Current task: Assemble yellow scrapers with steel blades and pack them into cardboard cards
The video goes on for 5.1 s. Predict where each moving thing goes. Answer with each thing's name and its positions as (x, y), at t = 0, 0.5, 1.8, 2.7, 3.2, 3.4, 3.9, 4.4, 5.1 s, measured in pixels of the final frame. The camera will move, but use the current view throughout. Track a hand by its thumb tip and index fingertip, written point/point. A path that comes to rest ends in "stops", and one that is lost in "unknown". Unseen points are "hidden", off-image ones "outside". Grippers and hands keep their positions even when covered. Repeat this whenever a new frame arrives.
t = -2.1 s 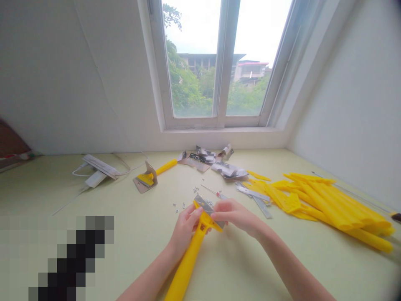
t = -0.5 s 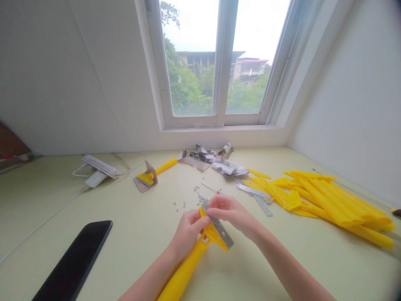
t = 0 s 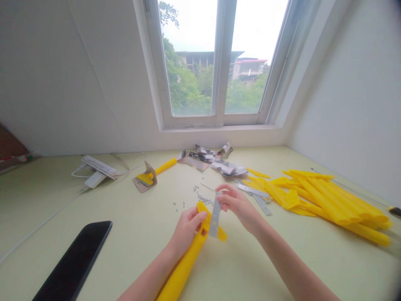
yellow scraper handle: (189, 258) (188, 250) (186, 252) (188, 254) (187, 253) (189, 253) (192, 254) (190, 257) (191, 257)
steel scraper blade: (216, 215) (204, 193) (200, 202) (197, 205) (196, 204) (197, 205) (198, 205) (207, 217) (211, 218)
left hand: (207, 212)/(210, 221) (199, 201)/(204, 202) (196, 202)/(201, 201) (191, 203)/(197, 205) (189, 201)/(194, 202) (190, 202)/(195, 202) (192, 205)/(197, 200) (198, 211)/(200, 214) (202, 211)/(204, 217)
right hand: (218, 198)/(217, 194) (218, 197)/(214, 191) (211, 208)/(209, 211) (207, 212)/(207, 218) (207, 210)/(209, 216) (208, 212)/(214, 217) (210, 211)/(217, 217) (205, 211)/(211, 217) (206, 217)/(211, 219)

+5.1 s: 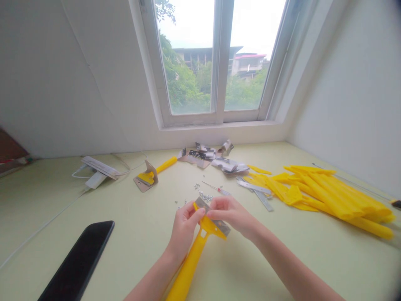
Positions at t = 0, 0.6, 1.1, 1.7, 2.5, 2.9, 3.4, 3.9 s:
yellow scraper handle: (194, 255) (194, 254) (189, 248) (187, 249) stops
steel scraper blade: (212, 216) (213, 214) (203, 205) (201, 204) stops
left hand: (204, 209)/(206, 214) (206, 208)/(212, 213) (197, 203)/(202, 208) (195, 201)/(199, 206) stops
right hand: (207, 214)/(213, 217) (208, 212)/(212, 215) (214, 211)/(215, 217) (215, 201)/(213, 206) (259, 183)/(255, 180) (259, 185)/(258, 182) (250, 182)/(253, 182) (253, 182)/(255, 183)

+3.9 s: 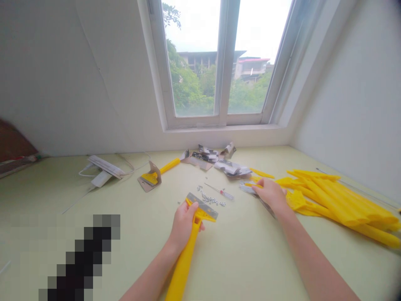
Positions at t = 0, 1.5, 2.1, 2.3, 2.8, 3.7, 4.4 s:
steel scraper blade: (202, 206) (197, 201) (195, 200) (195, 200) (199, 204) (206, 211) (204, 210)
yellow clamp plate: (258, 185) (210, 208) (205, 208) (205, 209) (202, 209) (215, 210) (211, 211)
right hand: (255, 186)/(257, 187) (212, 202)/(211, 208) (209, 205)/(208, 209) (209, 204)/(209, 209) (207, 207)/(204, 199) (216, 201)/(213, 208) (213, 205)/(212, 212)

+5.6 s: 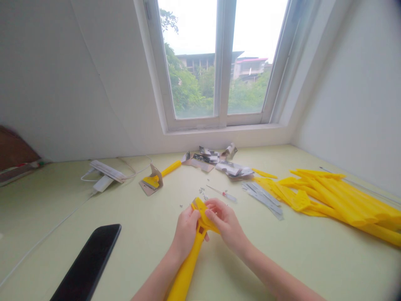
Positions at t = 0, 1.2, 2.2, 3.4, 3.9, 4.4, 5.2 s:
yellow scraper handle: (192, 258) (190, 252) (189, 255) (190, 260) (182, 248) (183, 254) (187, 265)
steel scraper blade: hidden hidden (208, 209) hidden (193, 194) (199, 200) (214, 215)
yellow clamp plate: (206, 215) (205, 212) (203, 213) (210, 213) (192, 199) (198, 205) (211, 218)
left hand: (202, 210)/(207, 213) (197, 204)/(206, 214) (203, 209)/(208, 212) (207, 213)/(212, 226) (191, 200)/(195, 210) (197, 205)/(200, 216) (207, 217)/(210, 231)
right hand: (208, 210)/(202, 208) (209, 215)/(204, 212) (207, 217)/(207, 204) (212, 210)/(209, 210) (229, 199)/(225, 200) (225, 206)/(221, 210) (214, 202)/(211, 206)

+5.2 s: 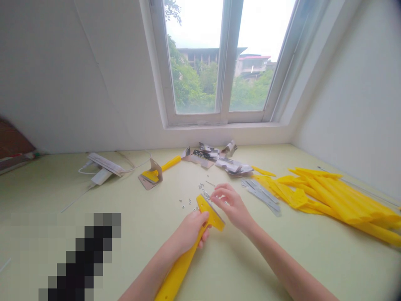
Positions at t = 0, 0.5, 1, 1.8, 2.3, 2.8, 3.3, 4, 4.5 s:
yellow scraper handle: (187, 258) (187, 259) (188, 261) (190, 259) (190, 258) (189, 257) (190, 255) (194, 247) (184, 244)
steel scraper blade: (214, 210) hidden hidden hidden hidden hidden hidden hidden (207, 191)
yellow clamp plate: (211, 213) (211, 216) (213, 217) (213, 218) (214, 218) (214, 217) (216, 217) (220, 210) (204, 197)
left hand: (207, 211)/(210, 226) (209, 213)/(217, 224) (211, 216)/(214, 229) (210, 216)/(214, 231) (210, 216)/(215, 232) (210, 217)/(212, 228) (212, 215)/(217, 227) (216, 219)/(219, 202) (203, 206)/(199, 194)
right hand: (214, 197)/(212, 201) (208, 206)/(205, 208) (209, 205)/(208, 209) (209, 206)/(207, 209) (207, 208)/(209, 206) (210, 208)/(212, 210) (210, 208)/(216, 213) (215, 200)/(216, 208) (230, 188)/(225, 189)

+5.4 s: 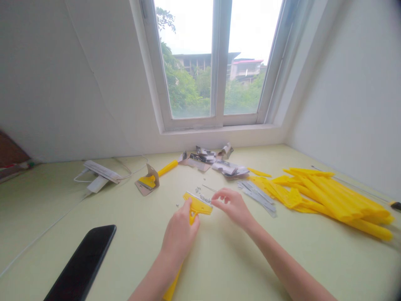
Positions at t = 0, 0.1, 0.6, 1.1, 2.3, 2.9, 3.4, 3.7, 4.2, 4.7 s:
yellow scraper handle: (180, 253) (181, 253) (181, 255) (184, 255) (185, 251) (185, 251) (188, 244) (190, 242) (190, 241) (189, 238)
steel scraper blade: (200, 199) (199, 199) (199, 200) (201, 199) (201, 198) (201, 198) (205, 196) (206, 194) (206, 193) (203, 190)
yellow clamp plate: (198, 204) (198, 205) (197, 205) (200, 205) (199, 204) (199, 203) (202, 200) (204, 200) (204, 199) (201, 195)
left hand: (195, 215)/(194, 202) (195, 216)/(194, 203) (196, 218)/(194, 205) (196, 218)/(193, 202) (197, 215)/(197, 203) (197, 216)/(198, 204) (196, 220)/(207, 205) (194, 223)/(212, 204) (196, 221)/(211, 203) (193, 222)/(208, 201)
right hand: (214, 202)/(213, 204) (209, 205)/(208, 207) (205, 210)/(204, 210) (205, 211)/(205, 205) (207, 210)/(208, 208) (207, 209)/(207, 208) (209, 207)/(213, 207) (211, 206)/(213, 206) (214, 203)/(213, 203) (213, 199)/(207, 197)

